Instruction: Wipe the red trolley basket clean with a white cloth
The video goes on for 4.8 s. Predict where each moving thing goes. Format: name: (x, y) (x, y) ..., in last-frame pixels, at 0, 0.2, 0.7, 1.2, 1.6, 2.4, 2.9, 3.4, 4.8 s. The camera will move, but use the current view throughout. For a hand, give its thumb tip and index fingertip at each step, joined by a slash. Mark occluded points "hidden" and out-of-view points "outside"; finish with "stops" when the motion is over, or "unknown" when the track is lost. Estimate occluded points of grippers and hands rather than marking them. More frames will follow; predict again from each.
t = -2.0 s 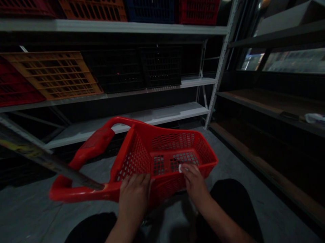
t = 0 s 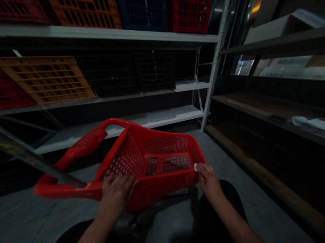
small white cloth: (197, 167) (196, 168) (198, 175) (193, 184) (186, 189) (186, 187) (184, 192) (183, 190) (191, 172)
left hand: (135, 182)/(135, 178) (133, 181)/(134, 177) (132, 183)/(134, 172) (178, 187)/(180, 182) (176, 189)/(177, 185) (171, 194)/(172, 191) (169, 197)/(170, 194) (165, 200)/(167, 197) (159, 204)/(154, 206)
right hand: (201, 173)/(193, 168) (201, 174)/(193, 169) (201, 179)/(195, 174) (196, 188)/(189, 185) (190, 192)/(183, 189) (191, 191)/(183, 188) (190, 194)/(182, 191) (188, 193)/(180, 190) (193, 177)/(187, 175)

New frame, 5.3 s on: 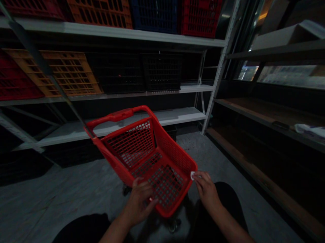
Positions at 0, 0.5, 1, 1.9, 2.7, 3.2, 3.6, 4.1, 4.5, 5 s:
small white cloth: (193, 175) (190, 172) (190, 172) (184, 180) (186, 175) (186, 173) (179, 188) (179, 193) (184, 176) (178, 180)
left hand: (157, 199)/(152, 202) (179, 199)/(176, 189) (174, 196)/(175, 197) (172, 198)/(173, 197) (165, 201)/(166, 200) (163, 202)/(161, 201) (157, 210)/(155, 209) (151, 212)/(149, 210) (150, 210)/(144, 209) (152, 196)/(149, 196)
right hand: (196, 181)/(189, 178) (192, 176)/(187, 173) (191, 179)/(185, 176) (185, 188)/(178, 187) (188, 180)/(181, 179) (189, 178)/(181, 176) (184, 191)/(175, 189) (185, 194)/(175, 192) (184, 169)/(179, 169) (179, 188)/(174, 180)

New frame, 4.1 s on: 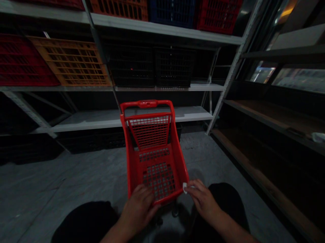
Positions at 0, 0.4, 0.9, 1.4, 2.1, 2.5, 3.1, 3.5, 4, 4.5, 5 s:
red shopping trolley: (154, 155) (156, 154) (157, 153) (155, 153) (153, 153) (154, 153) (155, 153) (158, 153) (160, 153) stops
small white cloth: (185, 188) (191, 173) (186, 176) (182, 171) (176, 179) (173, 188) (173, 178) (178, 164) (174, 174) (180, 157) (177, 159)
left hand: (158, 203)/(155, 201) (157, 201)/(151, 200) (159, 188)/(156, 188) (178, 191)/(176, 189) (172, 194)/(167, 191) (169, 196)/(165, 195) (167, 199)/(160, 197) (165, 200)/(157, 199) (163, 199)/(156, 197) (162, 198)/(157, 194) (165, 182)/(165, 182)
right hand: (191, 190)/(182, 187) (191, 166)/(187, 165) (186, 184)/(182, 175) (184, 174)/(177, 171) (179, 184)/(169, 181) (177, 197)/(167, 189) (174, 184)/(166, 178) (178, 170)/(170, 167) (175, 178)/(168, 176) (180, 162)/(174, 158) (177, 165)/(171, 162)

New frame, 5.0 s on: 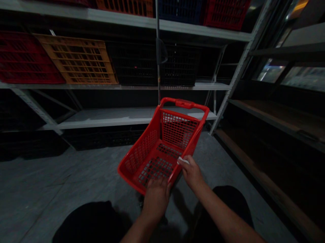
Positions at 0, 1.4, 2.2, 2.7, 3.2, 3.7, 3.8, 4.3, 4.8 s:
red shopping trolley: (164, 151) (165, 156) (166, 158) (165, 158) (164, 158) stops
small white cloth: (182, 161) (189, 165) (182, 168) (191, 160) (202, 155) (196, 159) (202, 156) stops
left hand: (168, 184)/(169, 183) (154, 198)/(156, 193) (166, 179)/(165, 180) (167, 180)/(165, 181) (165, 181)/(162, 183) (163, 183)/(159, 183) (162, 182)/(159, 183) stops
right hand: (181, 167)/(175, 163) (189, 170)/(182, 164) (184, 170)/(179, 170) (191, 164)/(187, 164) (202, 158)/(198, 157) (197, 164)/(191, 160) (202, 161)/(197, 156) stops

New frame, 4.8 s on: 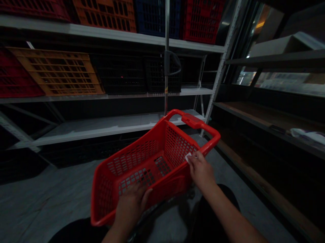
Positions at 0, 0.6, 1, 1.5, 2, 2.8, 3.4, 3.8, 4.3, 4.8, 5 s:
red shopping trolley: (152, 166) (153, 163) (152, 163) (147, 162) (146, 162) (144, 160) (143, 162) (141, 162) (136, 164) stops
small white cloth: (188, 157) (178, 162) (191, 153) (197, 148) (196, 150) (204, 149) (208, 149) (209, 152) (192, 159) (187, 160) (186, 148)
left hand: (150, 190)/(147, 191) (168, 174)/(166, 171) (168, 171)/(166, 173) (159, 175)/(157, 175) (157, 177)/(155, 175) (147, 182)/(149, 178) (143, 183)/(145, 179) (149, 178)/(147, 170) (184, 175)/(179, 166) (180, 178)/(175, 169) (179, 178)/(174, 169)
right hand: (190, 161)/(186, 159) (181, 165)/(177, 163) (193, 156)/(189, 153) (200, 152)/(196, 148) (198, 153)/(194, 152) (206, 152)/(201, 149) (211, 151)/(206, 148) (210, 150)/(205, 150) (195, 160)/(189, 160) (190, 160)/(185, 163) (190, 151)/(184, 152)

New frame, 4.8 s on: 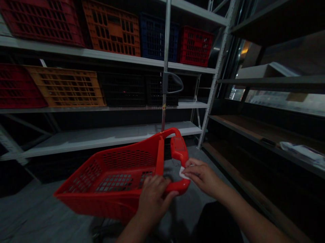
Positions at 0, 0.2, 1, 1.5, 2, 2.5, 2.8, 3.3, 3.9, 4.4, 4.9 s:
red shopping trolley: (131, 177) (131, 177) (130, 176) (131, 175) (132, 176) (135, 177) (140, 175) (143, 174) (139, 174) stops
small white cloth: (183, 173) (182, 161) (177, 175) (178, 180) (175, 183) (176, 179) (178, 168) (179, 169) (171, 170) (162, 166) (169, 157)
left hand: (176, 192)/(171, 183) (175, 192)/(170, 183) (171, 195)/(167, 185) (168, 199)/(165, 188) (164, 206)/(161, 193) (157, 221)/(156, 199) (152, 214)/(151, 202) (151, 209)/(151, 195) (165, 211)/(169, 197) (161, 214)/(162, 198) (155, 215)/(157, 201)
right hand: (186, 173)/(181, 176) (186, 164)/(180, 165) (182, 176)/(179, 181) (184, 183)/(176, 184) (182, 185)/(174, 186) (182, 182)/(174, 182) (183, 175)/(176, 172) (184, 172)/(178, 170) (176, 172)/(168, 171) (168, 168)/(161, 170) (172, 159)/(168, 162)

